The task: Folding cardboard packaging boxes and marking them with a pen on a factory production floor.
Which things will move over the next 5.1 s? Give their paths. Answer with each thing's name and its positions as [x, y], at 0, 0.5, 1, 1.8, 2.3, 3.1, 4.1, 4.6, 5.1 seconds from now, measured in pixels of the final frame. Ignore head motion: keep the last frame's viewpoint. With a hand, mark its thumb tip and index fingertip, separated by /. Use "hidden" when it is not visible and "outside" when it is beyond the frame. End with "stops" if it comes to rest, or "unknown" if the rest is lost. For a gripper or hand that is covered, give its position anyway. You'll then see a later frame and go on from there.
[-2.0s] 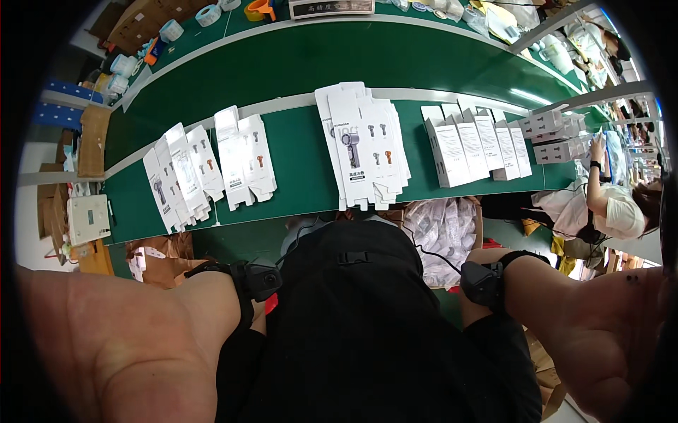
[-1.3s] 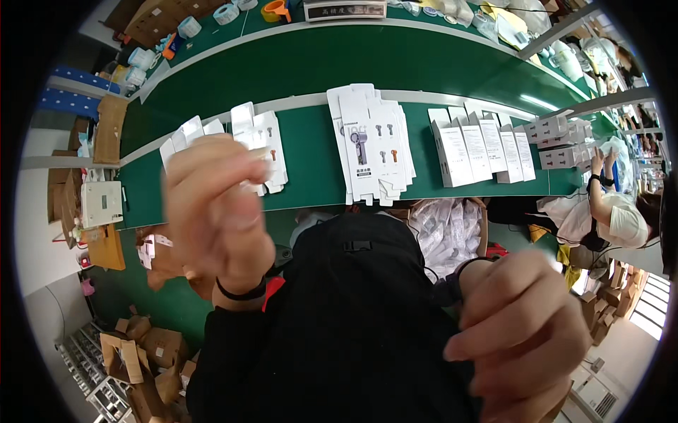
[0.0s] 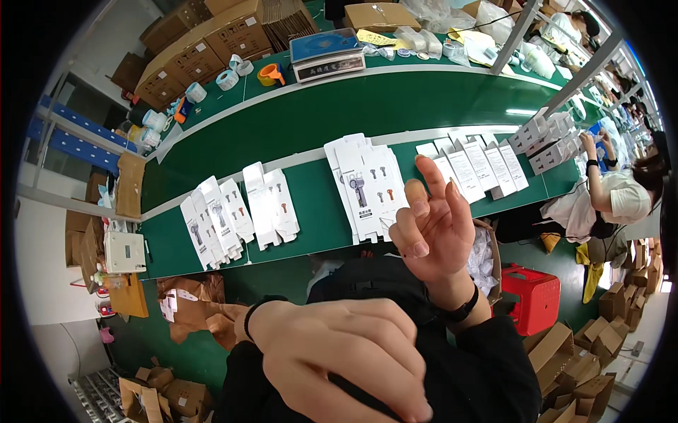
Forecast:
white printed packaging box: [369, 188] [369, 188] [369, 188] [369, 188] [369, 188] [416, 183] [387, 174] [394, 192] [390, 174]
left hand: [385, 421]/[392, 420] outside outside [372, 241]/[385, 207] [364, 234]/[382, 211] [381, 214]/[384, 191] [381, 174]/[383, 152] [378, 205]/[383, 188] [381, 221]/[383, 180]
right hand: [453, 183]/[414, 154] [445, 187]/[414, 175] [413, 210]/[411, 211] [409, 205]/[411, 206] [409, 205]/[414, 202] [375, 220]/[411, 154] [403, 175]/[403, 145] [397, 202]/[398, 168] [392, 213]/[403, 180]

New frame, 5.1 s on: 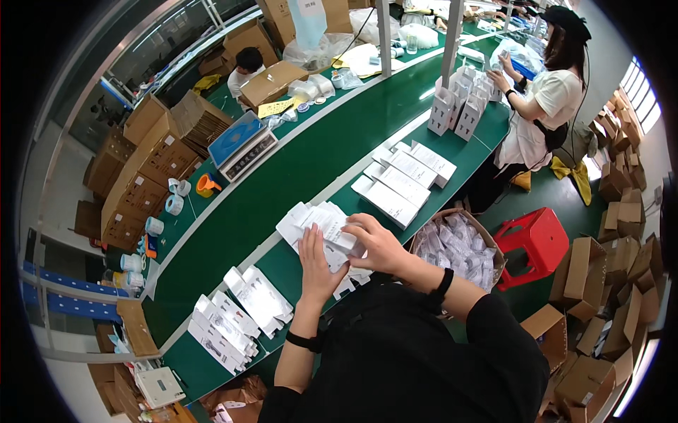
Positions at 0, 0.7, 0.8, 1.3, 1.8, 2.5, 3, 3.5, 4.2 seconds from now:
white printed packaging box: [334, 229] [389, 185] stops
white printed packaging box: hidden [331, 245] [331, 245] [337, 248] [325, 245] [306, 261] [317, 254] [326, 265] [431, 157]
left hand: [352, 268]/[333, 236] [350, 291]/[347, 279] [347, 287]/[344, 277] [312, 255]/[313, 251] [295, 262]/[294, 252] [293, 280]/[275, 245] [308, 260]/[311, 253] [337, 282]/[310, 251] [349, 292]/[344, 270]
right hand: [354, 259]/[347, 228] [376, 235]/[378, 218] [369, 251]/[371, 242] [337, 266]/[341, 220] [320, 286]/[306, 226] [311, 254]/[300, 227] [329, 255]/[313, 230] [329, 278]/[323, 241] [419, 191]/[421, 176]

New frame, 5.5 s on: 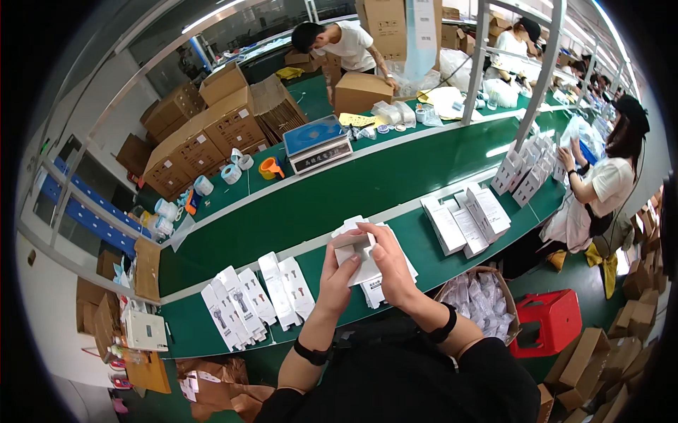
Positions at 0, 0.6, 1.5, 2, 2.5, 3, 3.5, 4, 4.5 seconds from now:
white printed packaging box: [356, 257] [386, 257] [467, 214] stops
white printed packaging box: hidden hidden [363, 269] [363, 269] [363, 269] [363, 269] [386, 256] [359, 277] [375, 266]
left hand: [354, 253]/[352, 233] [373, 267]/[376, 260] [190, 375]/[160, 320] [202, 393]/[183, 343] [379, 285]/[376, 267] [375, 293]/[381, 274] [363, 286]/[368, 270] [328, 291]/[316, 239] [363, 255]/[365, 237]
right hand: [362, 256]/[359, 231] [387, 262]/[380, 237] [470, 241]/[478, 224] [473, 246]/[479, 226] [424, 266]/[427, 255] [408, 295]/[414, 290] [377, 289]/[387, 233] [358, 309]/[361, 239] [379, 267]/[376, 239]

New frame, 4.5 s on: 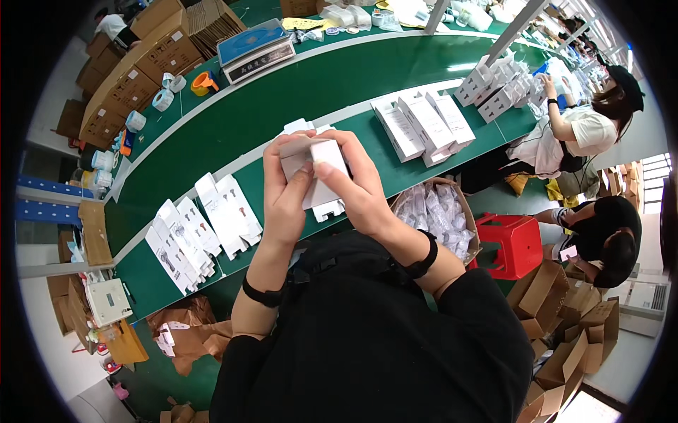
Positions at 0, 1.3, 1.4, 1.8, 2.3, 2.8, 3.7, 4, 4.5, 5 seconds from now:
white printed packaging box: [315, 172] [395, 103] stops
white printed packaging box: hidden [320, 163] [320, 163] [342, 166] [272, 166] [276, 142] [303, 134] [344, 128] [378, 114] [376, 108]
left hand: [301, 161]/[303, 139] [326, 218]/[333, 193] [334, 215]/[338, 191] [322, 207]/[324, 188] [258, 174]/[244, 141] [290, 145]/[288, 124] [325, 182]/[310, 133] [338, 219]/[339, 179] [336, 220]/[340, 192] [332, 195]/[332, 182]
right hand: [322, 174]/[318, 140] [397, 156]/[401, 143] [390, 172]/[392, 166] [320, 214]/[323, 152] [269, 204]/[288, 141] [294, 140]/[294, 120] [322, 170]/[326, 134] [364, 177]/[362, 151] [391, 157]/[396, 135] [374, 187]/[379, 162]

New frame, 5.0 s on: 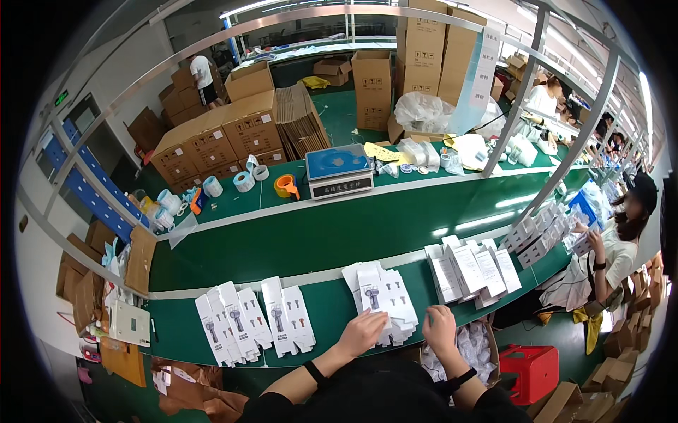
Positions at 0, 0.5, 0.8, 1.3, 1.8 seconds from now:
white printed packaging box: [383, 297] [369, 307] [374, 304] [386, 294] [393, 300]
left hand: [386, 331]/[389, 321] [358, 304]/[349, 292] [346, 329]/[361, 285] [380, 289]/[383, 270] [385, 306]/[390, 293]
right hand: [420, 326]/[428, 306] [373, 336]/[379, 282] [380, 316]/[390, 275] [393, 289]/[392, 269] [394, 302]/[396, 283]

